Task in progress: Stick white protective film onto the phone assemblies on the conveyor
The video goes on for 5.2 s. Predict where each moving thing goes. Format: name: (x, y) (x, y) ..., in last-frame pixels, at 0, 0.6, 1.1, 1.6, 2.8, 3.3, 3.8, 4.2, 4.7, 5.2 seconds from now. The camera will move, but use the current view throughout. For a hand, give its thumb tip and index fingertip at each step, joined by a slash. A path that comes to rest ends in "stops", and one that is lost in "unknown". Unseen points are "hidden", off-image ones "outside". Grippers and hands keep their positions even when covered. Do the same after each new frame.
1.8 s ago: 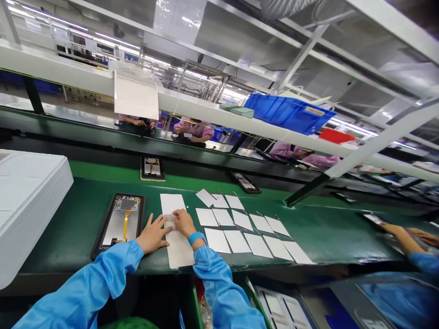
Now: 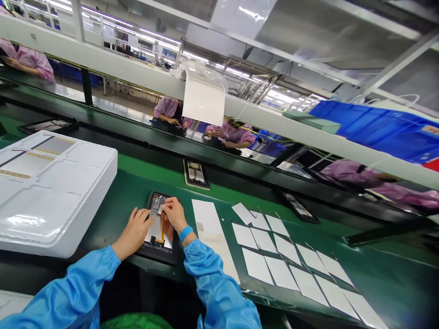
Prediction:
flat white battery with wire lead: (24, 165) (24, 165) (24, 165) (24, 165) (24, 165) (28, 157) (134, 225) (177, 258) (187, 274) (178, 264)
tan adhesive backing strips: hidden hidden hidden hidden hidden hidden (152, 228) (202, 263) (212, 286) (202, 272)
left hand: (147, 224)/(156, 219) (150, 219)/(160, 214) (156, 218)/(162, 212) (158, 218)/(162, 210) (127, 208)/(136, 196) (26, 143)/(6, 146) (125, 218)/(132, 213) (181, 249)/(182, 243) (206, 262)/(202, 250) (193, 257)/(189, 245)
right hand: (163, 206)/(166, 203) (163, 206)/(164, 203) (163, 206)/(164, 204) (177, 217)/(176, 211) unknown

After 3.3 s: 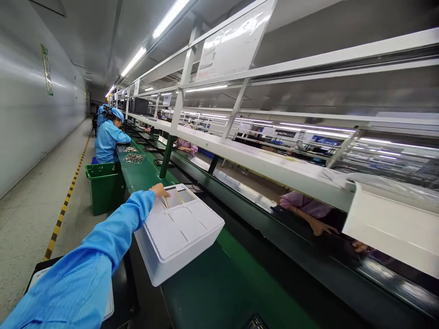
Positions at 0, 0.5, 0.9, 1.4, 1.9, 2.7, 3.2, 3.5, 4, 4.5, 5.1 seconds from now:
flat white battery with wire lead: (171, 197) outside outside outside outside outside outside outside outside outside outside
left hand: (180, 193)/(171, 189) (219, 307)/(224, 310) outside outside outside outside outside unknown

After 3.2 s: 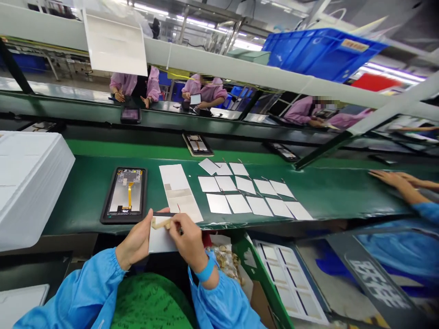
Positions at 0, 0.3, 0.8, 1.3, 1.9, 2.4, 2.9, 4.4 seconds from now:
flat white battery with wire lead: (163, 233) (169, 236) (170, 227) (129, 226) (102, 202) (125, 193) stops
tan adhesive backing strips: (160, 223) (224, 247) hidden hidden hidden hidden hidden hidden
left hand: (156, 209)/(170, 208) (155, 211)/(175, 216) (159, 218)/(165, 208) (120, 221)/(121, 209) (99, 197)/(97, 193) (124, 188)/(121, 183) (124, 188)/(121, 183) (122, 191)/(120, 187)
right hand: (177, 223)/(173, 225) (228, 250)/(225, 251) (171, 239)/(172, 220) (139, 219)/(135, 210) (133, 184)/(134, 174) (150, 179)/(151, 178) (147, 188)/(146, 186) (138, 198)/(132, 195)

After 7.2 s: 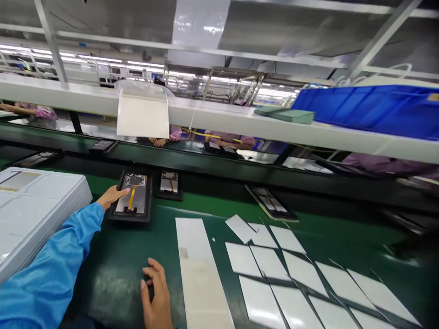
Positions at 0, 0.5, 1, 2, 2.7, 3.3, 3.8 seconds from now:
black phone assembly with orange ribbon cable: (132, 195) (127, 263) (122, 265) stops
small gray film patch: (183, 253) (183, 253) (182, 252) (184, 255) (135, 247) (129, 244) (130, 244)
left hand: (132, 190)/(126, 191) (134, 247)/(132, 240) (179, 282)/(183, 263) (179, 282)/(185, 263) (110, 304)/(116, 274) (112, 264)/(124, 254) (119, 260)/(128, 250)
right hand: (146, 284)/(142, 274) (196, 272)/(191, 266) (188, 254)/(184, 249) (189, 252)/(190, 251) (134, 243)/(138, 240) (133, 241)/(134, 238) (134, 241)/(134, 239)

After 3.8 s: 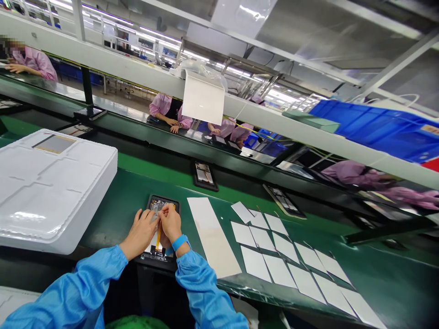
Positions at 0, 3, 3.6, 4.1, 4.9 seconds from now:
flat white battery with wire lead: (54, 143) (58, 125) (159, 244) (156, 259) (164, 265)
small gray film patch: (157, 215) (165, 210) stops
tan adhesive backing strips: hidden (58, 137) (184, 252) (179, 268) (189, 278)
left hand: (155, 226)/(161, 219) (57, 123)/(44, 113) (163, 239)/(165, 237) (169, 263)/(167, 252) (181, 273)/(178, 257)
right hand: (162, 213)/(162, 211) (187, 269)/(181, 268) (193, 287)/(190, 277) (185, 295)/(177, 287) (200, 290)/(195, 286)

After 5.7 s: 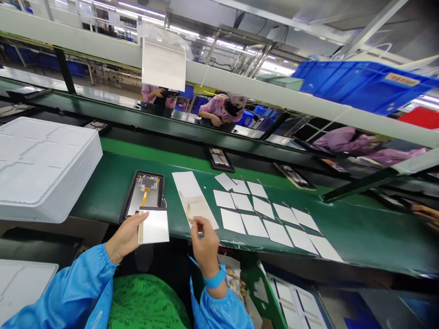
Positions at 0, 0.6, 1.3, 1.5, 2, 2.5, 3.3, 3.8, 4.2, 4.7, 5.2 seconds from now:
flat white battery with wire lead: (154, 226) (158, 225) (177, 244) (183, 239) (149, 232) (122, 209) (145, 199) (145, 200) stops
tan adhesive backing strips: (191, 214) (151, 229) (229, 277) hidden hidden hidden hidden hidden hidden hidden hidden
left hand: (151, 214)/(157, 209) (149, 207)/(159, 205) (167, 217)/(183, 220) (173, 223)/(185, 219) (140, 218)/(144, 216) (116, 199)/(116, 199) (144, 189)/(138, 187) (144, 189)/(139, 187) (143, 190)/(139, 188) (140, 192)/(136, 190) (135, 193)/(130, 184)
right hand: (195, 224)/(191, 222) (149, 245)/(145, 249) (230, 276)/(226, 274) (183, 257)/(188, 235) (158, 222)/(153, 214) (147, 193)/(145, 194) (172, 192)/(170, 189) (164, 198)/(160, 196) (155, 205)/(149, 202) (153, 207)/(148, 203) (157, 208)/(158, 198)

